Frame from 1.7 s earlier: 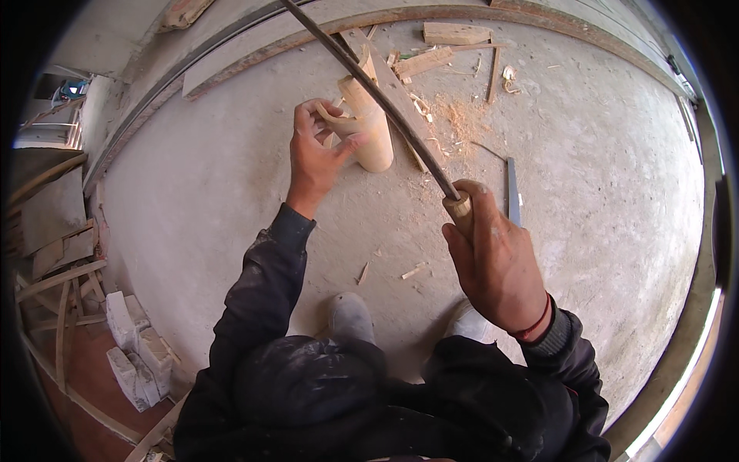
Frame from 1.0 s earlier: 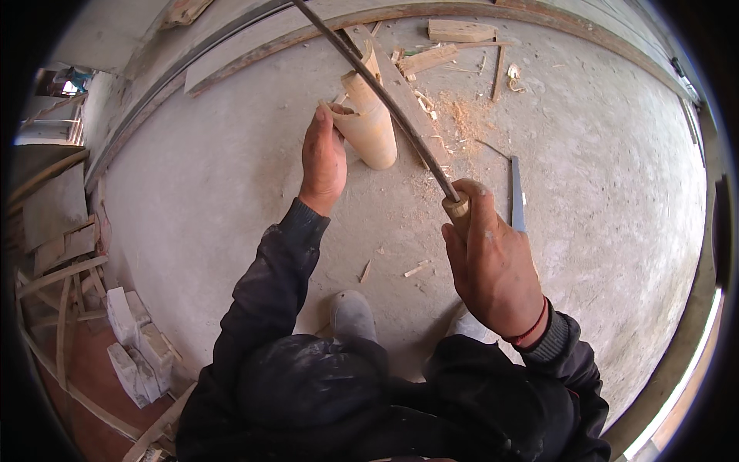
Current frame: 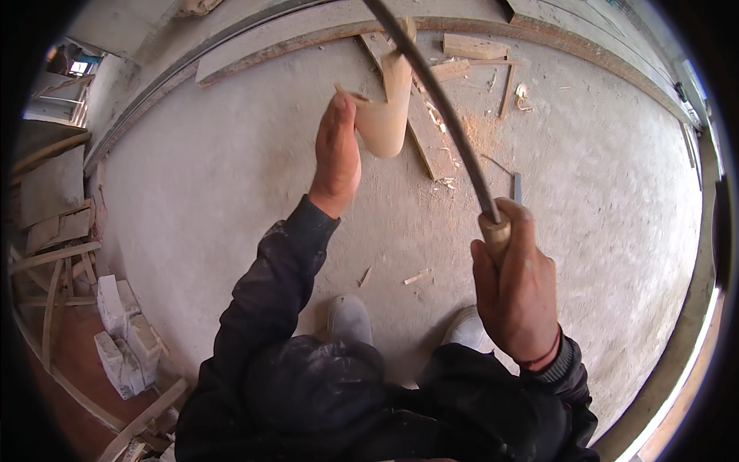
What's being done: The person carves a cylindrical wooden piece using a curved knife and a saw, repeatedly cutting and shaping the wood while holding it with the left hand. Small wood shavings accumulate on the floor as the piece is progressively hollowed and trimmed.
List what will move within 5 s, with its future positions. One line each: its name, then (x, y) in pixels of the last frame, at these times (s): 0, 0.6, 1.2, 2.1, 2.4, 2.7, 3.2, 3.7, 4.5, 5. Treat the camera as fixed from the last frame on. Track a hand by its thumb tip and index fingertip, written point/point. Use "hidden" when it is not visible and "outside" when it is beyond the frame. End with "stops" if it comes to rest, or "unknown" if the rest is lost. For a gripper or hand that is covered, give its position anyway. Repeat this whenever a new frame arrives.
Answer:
long curved knife with wooden handle: (455, 127) (473, 128) (438, 129) (495, 131) (457, 136) (435, 154) (509, 187) (470, 177) stops
hand saw with wooden handle: (517, 191) (517, 191) (517, 191) (517, 191) (517, 191) (517, 191) (517, 191) (517, 191) (520, 239) (519, 241)
long bamboo half-tube: (382, 113) (393, 110) (379, 110) (372, 162) (354, 160) (381, 155) (376, 199) (391, 211) (397, 159) (389, 137)
left hand: (339, 98)/(368, 91) (368, 87)/(366, 85) (307, 101)/(304, 89) (357, 139)/(369, 132) (304, 137)/(351, 135) (322, 138)/(369, 128) (356, 150)/(389, 166) (371, 166)/(402, 180) (390, 142)/(382, 122) (426, 145)/(418, 101)
right hand: (479, 245)/(494, 205) (485, 236)/(499, 203) (470, 218)/(480, 194) (477, 212)/(497, 178) (458, 225)/(473, 203) (442, 232)/(456, 203) (498, 238)/(514, 220) (435, 240)/(429, 225) (500, 271)/(516, 260) (501, 293)/(517, 279)

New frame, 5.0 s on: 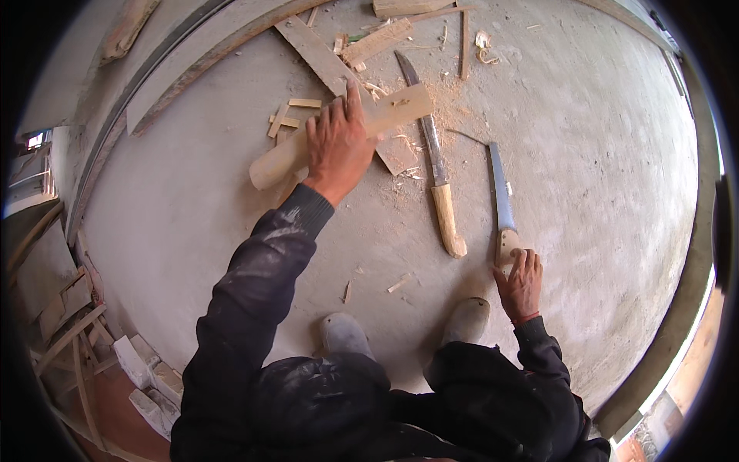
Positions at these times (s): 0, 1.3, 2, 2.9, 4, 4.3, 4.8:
hand saw with wooden handle: (506, 222) (433, 102) (428, 205) (432, 184) (436, 174) (545, 169) (549, 191)
long bamboo half-tube: (329, 139) (309, 144) (334, 154) (330, 137) (342, 129) stops
left hand: (375, 133)/(352, 86) (281, 120)/(259, 106) (382, 160)/(354, 117) (401, 138)/(379, 104) (410, 136)/(392, 99) stops
right hand: (496, 272)/(511, 255) (435, 163)/(445, 156) (442, 265)/(442, 260) (442, 233)/(454, 212) (433, 211)/(451, 191) (545, 215)/(551, 206) (443, 206)/(464, 197)

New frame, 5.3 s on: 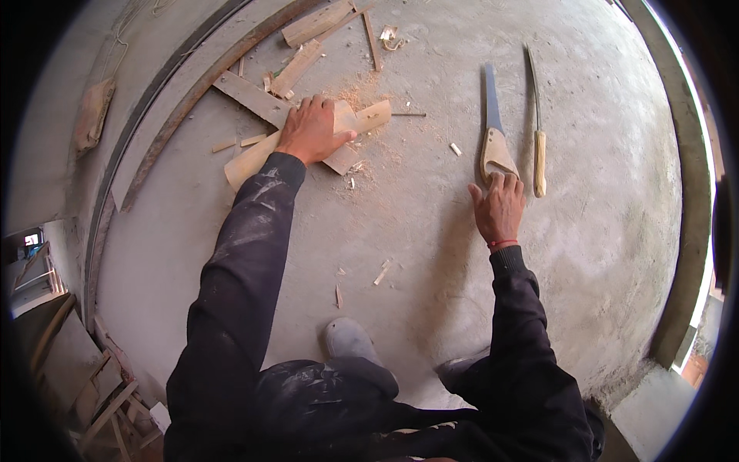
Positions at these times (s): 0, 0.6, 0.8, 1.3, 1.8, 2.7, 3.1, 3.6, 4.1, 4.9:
hand saw with wooden handle: (494, 134) (404, 157) (398, 158) (396, 163) (378, 139) (383, 156) (395, 168) (375, 136) (373, 133) (397, 158)
right hand: (474, 187)/(493, 177) (422, 194)/(424, 203) (415, 198)/(417, 208) (420, 210)/(421, 224) (395, 172)/(399, 154) (399, 200)/(404, 178) (407, 207)/(411, 183) (385, 174)/(392, 156) (388, 164)/(392, 148) (409, 187)/(412, 172)

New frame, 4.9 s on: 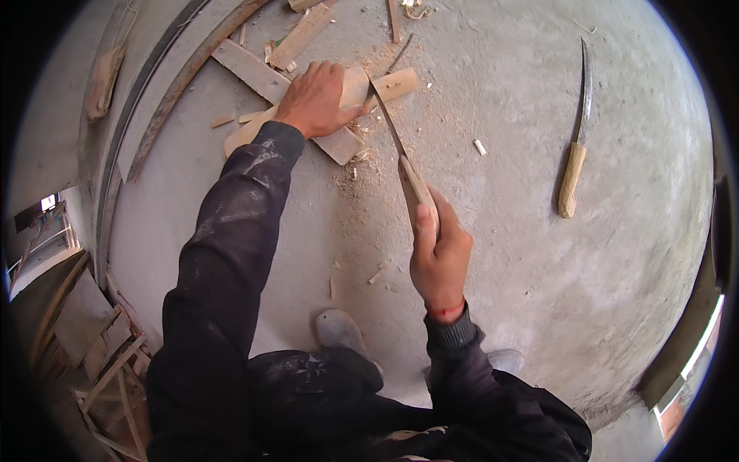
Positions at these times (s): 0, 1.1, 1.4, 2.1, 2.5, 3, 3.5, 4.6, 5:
hand saw with wooden handle: (404, 159) (421, 141) (405, 145) (412, 138) (402, 125) (414, 142) (405, 112) (366, 146) (369, 181)
long bamboo half-tube: (303, 110) (313, 105) (307, 104) (312, 104) (310, 96) (306, 100) (319, 91) (289, 139) (280, 149)
left hand: (362, 108)/(335, 77) (363, 102)/(342, 71) (362, 97)/(341, 68) (362, 97)/(339, 70) (356, 92)/(332, 68) (360, 96)/(334, 72) (365, 88)/(337, 61) (342, 125)/(314, 96) (333, 130)/(306, 103)
right hand: (414, 196)/(422, 174) (429, 186)/(438, 165) (419, 187)/(424, 165) (421, 183)/(429, 161) (415, 168)/(421, 152) (432, 183)/(437, 163) (421, 154)/(431, 137) (372, 183)/(383, 158) (374, 216)/(386, 191)

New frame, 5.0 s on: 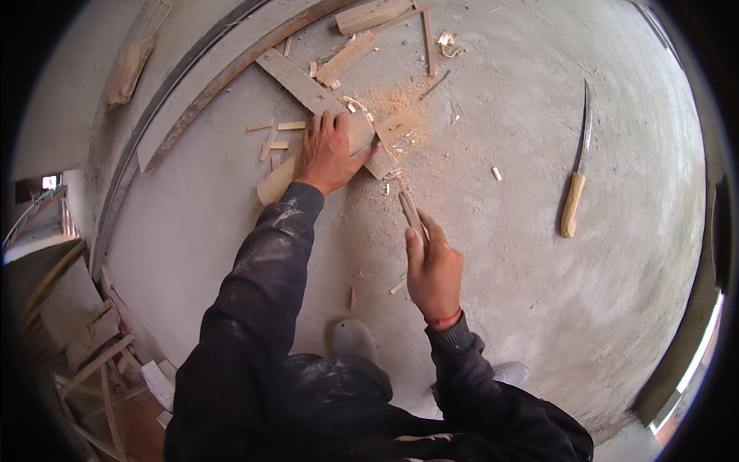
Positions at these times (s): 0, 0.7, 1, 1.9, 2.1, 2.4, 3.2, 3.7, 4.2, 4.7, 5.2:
hand saw with wooden handle: (404, 194) (406, 189) (399, 172) (402, 158) (406, 179) (408, 183) (404, 153) (410, 171) (411, 177) (410, 165) (420, 203)
long bamboo half-tube: (315, 158) (322, 153) (322, 150) (332, 148) (329, 148) (326, 148) (339, 151) stops
left hand: (367, 147)/(345, 119) (365, 143)/(344, 111) (367, 138)/(346, 107) (371, 138)/(350, 107) (371, 140)/(350, 108) (371, 137)/(349, 102) (382, 144)/(362, 107) stops
right hand: (407, 225)/(418, 204) (421, 218)/(429, 200) (416, 203)/(421, 187) (409, 186)/(417, 172) (417, 196)/(424, 180) (415, 192)/(420, 177) (412, 184)/(418, 168) (426, 199)/(431, 183) (418, 211)/(423, 193) (427, 191)/(430, 177) (430, 235)/(435, 218)

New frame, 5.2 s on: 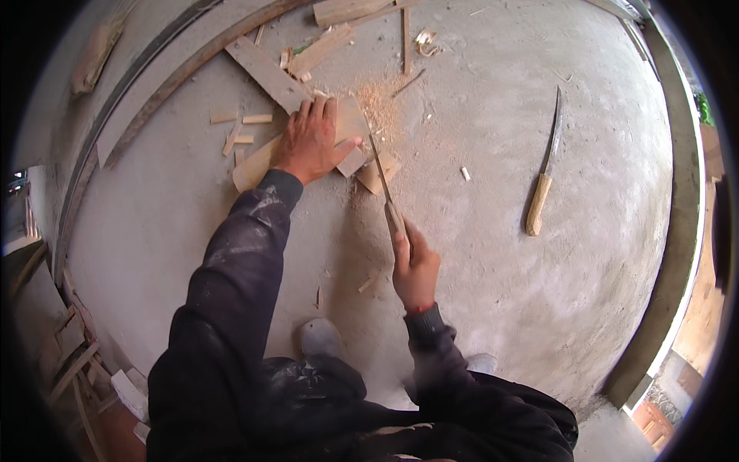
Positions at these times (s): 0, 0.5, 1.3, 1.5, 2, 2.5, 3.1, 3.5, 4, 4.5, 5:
long curved knife with wooden handle: (550, 162) (550, 162) (550, 162) (550, 162) (551, 165) (559, 163) (350, 155) (337, 160) (335, 163) (328, 157) (326, 156)
hand saw with wooden handle: (389, 202) (476, 189) stops
long bamboo half-tube: (300, 146) (316, 140) (341, 219) (404, 232) (418, 208) stops
small rectangular bamboo piece: (379, 172) (395, 145) (511, 92) (484, 101) (328, 123) (320, 117) (320, 115) (321, 116) (317, 116) (311, 109) (307, 118)
left hand: (354, 138)/(332, 99) (359, 141)/(330, 99) (359, 212)/(340, 167) (405, 185)/(379, 129) (312, 118)/(313, 104) (314, 115)/(314, 110) (310, 113)/(303, 106) (311, 114)/(304, 104) (312, 114)/(305, 105) (304, 114)/(299, 111) (300, 128)/(287, 108)
right hand: (399, 234)/(403, 216) (463, 213)/(474, 200) (529, 103)/(505, 91) (524, 119)/(484, 106) (526, 183)/(550, 176) (543, 191)/(547, 188) (359, 212)/(376, 188) (348, 210)/(363, 190) (345, 213)/(359, 196) (344, 210)/(358, 195) (343, 206)/(357, 196)

